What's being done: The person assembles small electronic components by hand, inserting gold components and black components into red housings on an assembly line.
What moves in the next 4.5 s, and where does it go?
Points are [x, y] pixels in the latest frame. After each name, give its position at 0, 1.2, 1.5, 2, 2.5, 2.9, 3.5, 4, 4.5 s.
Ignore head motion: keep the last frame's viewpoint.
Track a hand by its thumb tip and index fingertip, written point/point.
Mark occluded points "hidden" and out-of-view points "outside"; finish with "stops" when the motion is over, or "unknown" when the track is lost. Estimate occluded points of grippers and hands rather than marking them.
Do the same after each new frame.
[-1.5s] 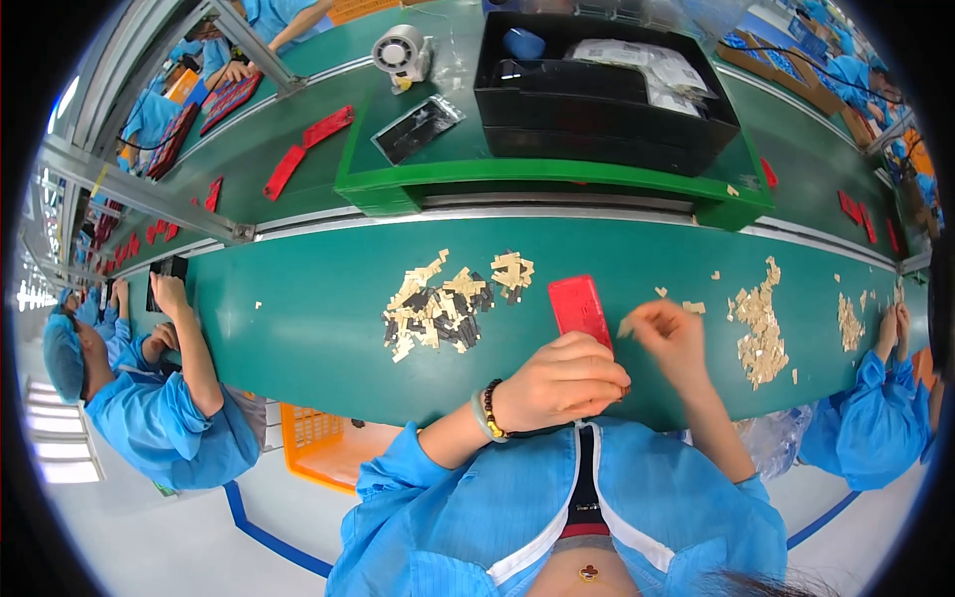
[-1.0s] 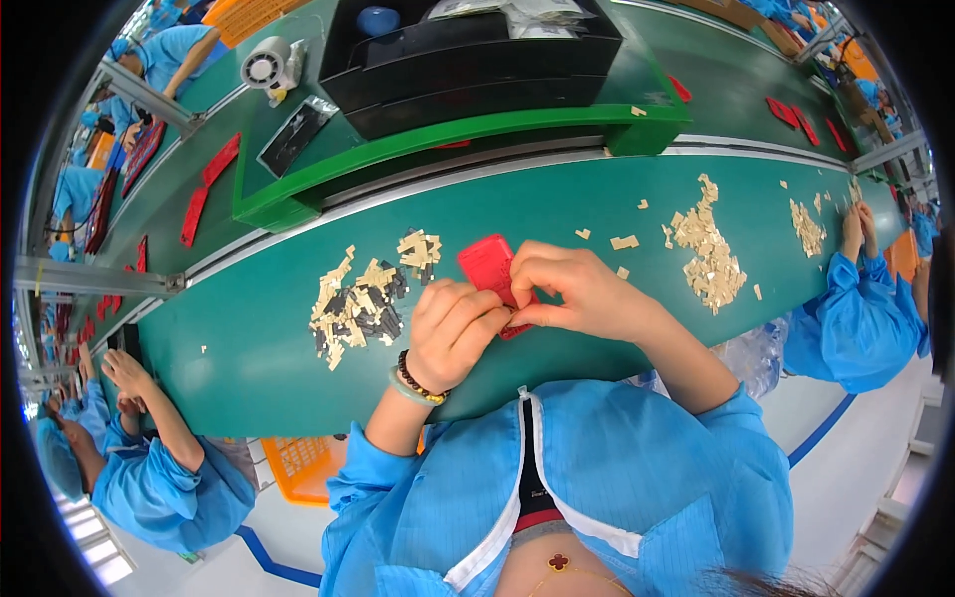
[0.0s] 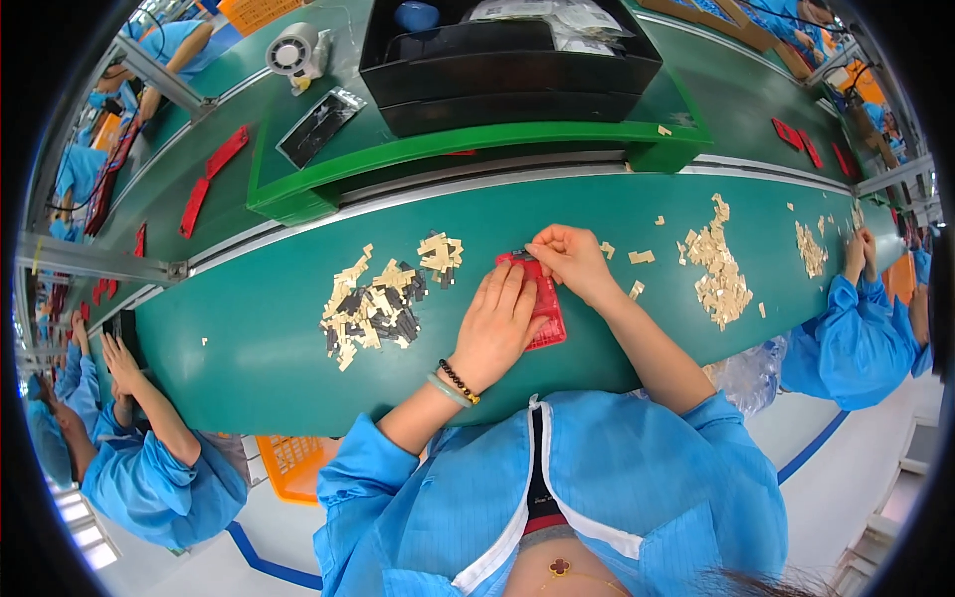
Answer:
red phone housing: [533, 300] [535, 302] [537, 295] [534, 304] [539, 169] hidden hidden hidden hidden
red phone housing: [810, 148] [810, 148] [810, 148] [810, 148] [810, 148] [810, 148] [810, 148] [810, 148] [792, 138]
left hand: [539, 318]/[531, 279] [538, 318]/[530, 280] [542, 312]/[535, 274] [535, 284]/[532, 259] [448, 279]/[440, 228] [425, 319]/[369, 283] [430, 318]/[416, 278] [412, 310]/[373, 275] [404, 327]/[367, 297]
right hand: [528, 245]/[531, 253] [529, 256]/[531, 257] [542, 265]/[542, 254] [552, 363]/[545, 344] [539, 217]/[534, 192] [494, 292]/[488, 237] [700, 240]/[700, 225] [751, 180]/[765, 173] [789, 163]/[800, 150]

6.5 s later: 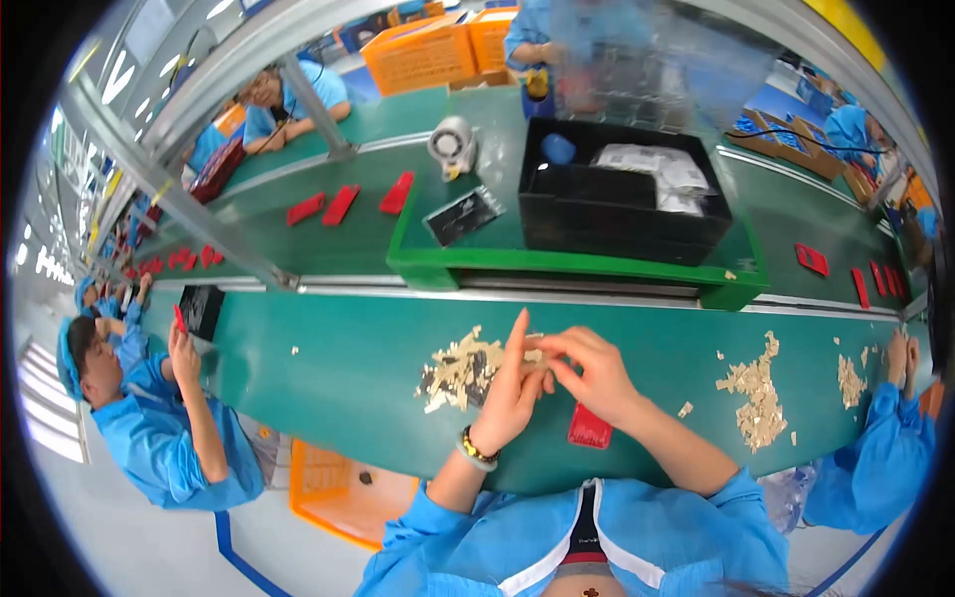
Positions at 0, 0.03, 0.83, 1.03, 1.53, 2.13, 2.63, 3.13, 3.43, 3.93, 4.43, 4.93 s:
small black adhesive component: [533, 355] [531, 361] [571, 393] [587, 404] [599, 397] [586, 404] [597, 392] [610, 370] [616, 358] [598, 369] [594, 371] [600, 377]
left hand: [532, 376]/[513, 315] [534, 379]/[513, 319] [568, 400]/[573, 396] [583, 411]/[588, 409] [589, 418]/[591, 410] [575, 413]/[579, 404] [584, 398]/[591, 381] [577, 389]/[589, 360] [602, 426]/[603, 388] stops
right hand: [549, 368]/[541, 342] [548, 373]/[540, 353] [577, 403]/[577, 389] [596, 402]/[590, 395] [651, 390]/[657, 381] [590, 417]/[599, 405] [632, 407]/[640, 394] [613, 381]/[621, 377] [626, 355]/[625, 359] [603, 363]/[604, 368] [600, 367]/[602, 371] [610, 375]/[611, 364]

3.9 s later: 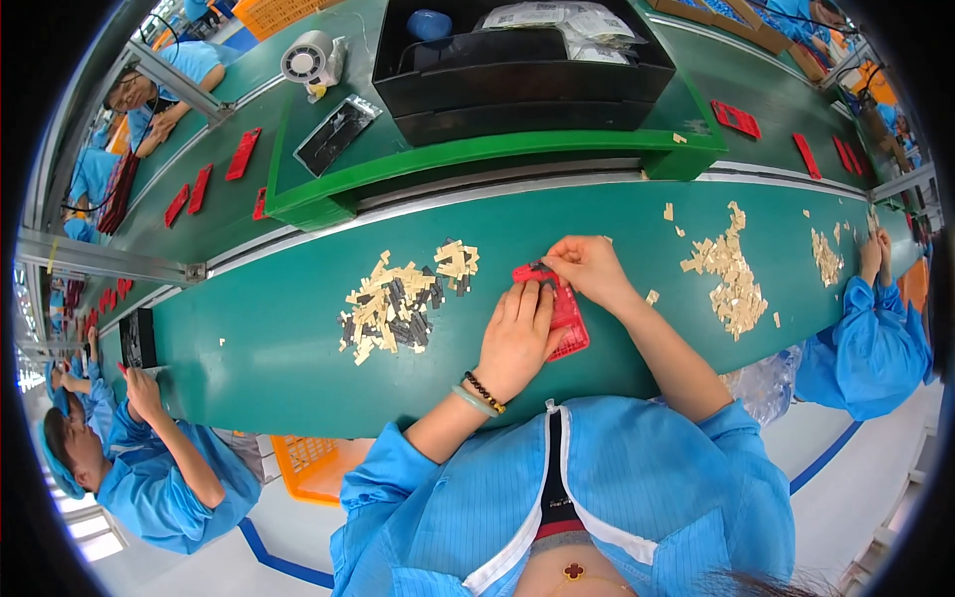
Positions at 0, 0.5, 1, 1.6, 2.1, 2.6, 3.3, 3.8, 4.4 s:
red phone housing: [552, 310] [552, 310] [553, 311] [555, 313] [557, 310] [568, 166] hidden hidden hidden
left hand: [560, 329]/[549, 288] [561, 330]/[547, 288] [559, 332]/[547, 290] [553, 299]/[552, 268] [565, 291]/[558, 266] [425, 296]/[392, 256] [416, 287]/[413, 281] [369, 279]/[375, 273] [371, 296]/[374, 281]
right hand: [543, 258]/[546, 263] [541, 263]/[544, 267] [554, 271]/[553, 258] [580, 361]/[576, 332] [574, 356]/[569, 344] [577, 207]/[587, 165] [597, 372]/[579, 369] [566, 343]/[557, 296] [627, 236]/[645, 199]

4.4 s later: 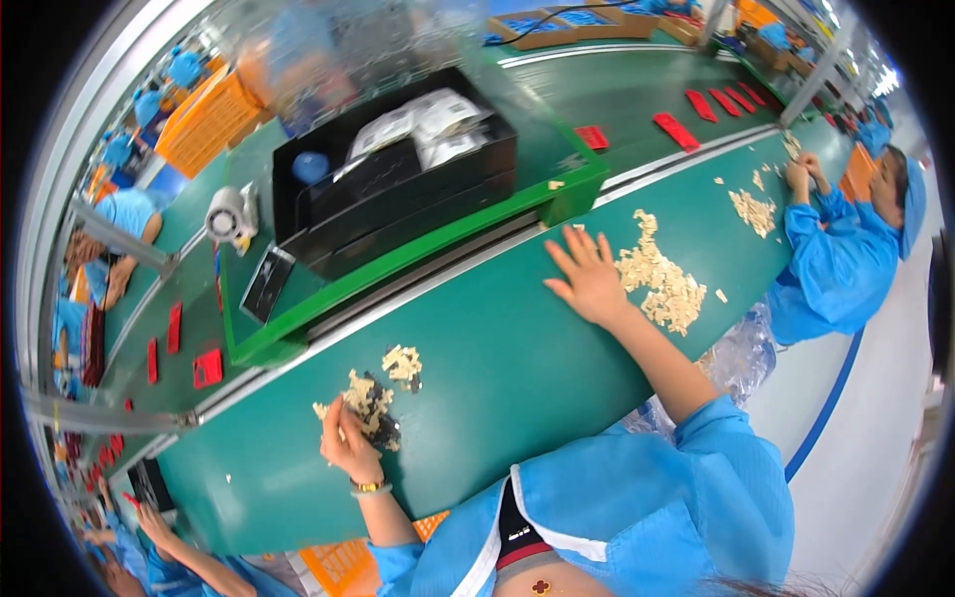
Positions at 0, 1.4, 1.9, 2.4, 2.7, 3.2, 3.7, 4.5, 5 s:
small black adhesive component: hidden [456, 345] [447, 369] [463, 386] [469, 394] [484, 387] [477, 386] hidden hidden
left hand: [340, 410]/[338, 396] [453, 359]/[463, 354] [450, 378]/[443, 373] [455, 390]/[448, 384] [470, 401]/[461, 391] [470, 391]/[462, 381] [454, 390]/[445, 356] [357, 412]/[289, 413] [522, 393]/[493, 351]
right hand: [547, 283]/[552, 243] [461, 357]/[465, 346] [457, 372]/[448, 365] [536, 323]/[525, 309] [480, 404]/[474, 383] [508, 398]/[508, 380] [484, 387]/[484, 379] [685, 189]/[701, 161] [669, 117]/[676, 95]

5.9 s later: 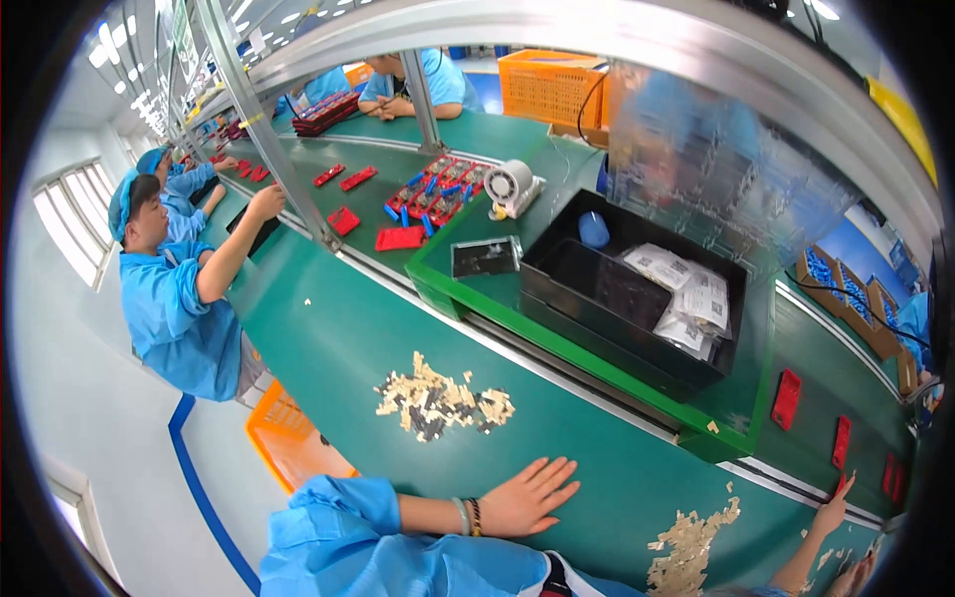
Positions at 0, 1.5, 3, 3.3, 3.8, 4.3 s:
red phone housing: [842, 442] [515, 474] [518, 481] [523, 478] stops
small black adhesive component: hidden [519, 466] [533, 444] [536, 446] hidden hidden
left hand: [554, 520]/[578, 482] [511, 464]/[511, 457] [514, 482]/[528, 455] [517, 482]/[529, 457] [531, 469]/[548, 445] [526, 471]/[542, 440]
right hand: [847, 492]/[870, 465] [530, 474]/[536, 459] [539, 444]/[543, 447] [541, 459]/[546, 452] [505, 517]/[514, 501] [510, 524]/[514, 510]

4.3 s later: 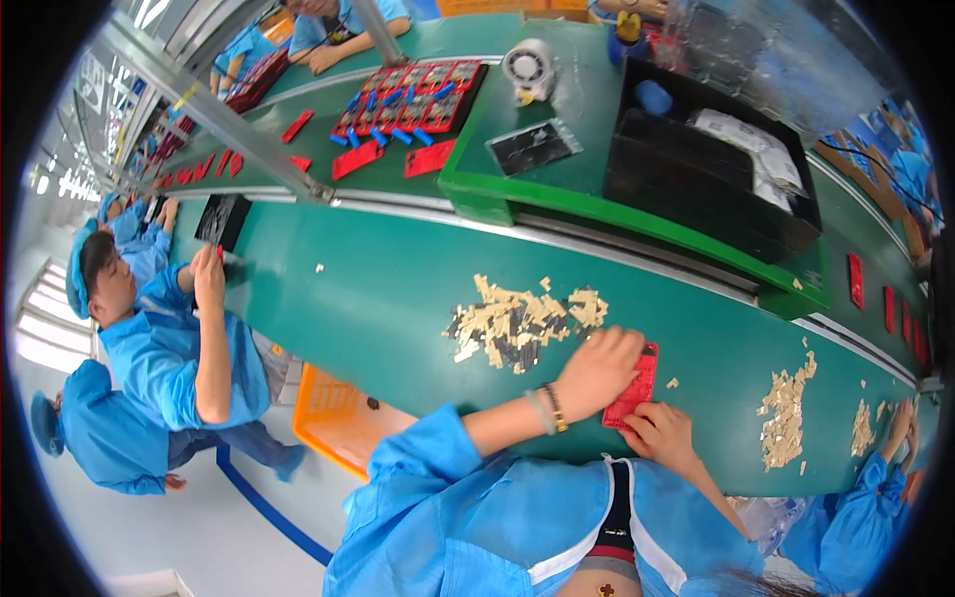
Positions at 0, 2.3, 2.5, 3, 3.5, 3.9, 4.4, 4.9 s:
small black adhesive component: hidden hidden [558, 340] [595, 348] [595, 351] [602, 382] [631, 382] [631, 379]
left hand: [629, 376]/[637, 338] [536, 306]/[540, 289] [552, 342]/[553, 335] [582, 357]/[589, 358] [588, 359]/[592, 347] [598, 377]/[600, 364] [612, 391]/[625, 378] [614, 378]/[640, 359]
right hand: [627, 436]/[629, 420] [595, 335]/[595, 298] [574, 339]/[576, 335] [598, 363]/[600, 350] [601, 353]/[600, 345] [742, 391]/[746, 378] [629, 398]/[643, 382] [667, 408]/[679, 379]

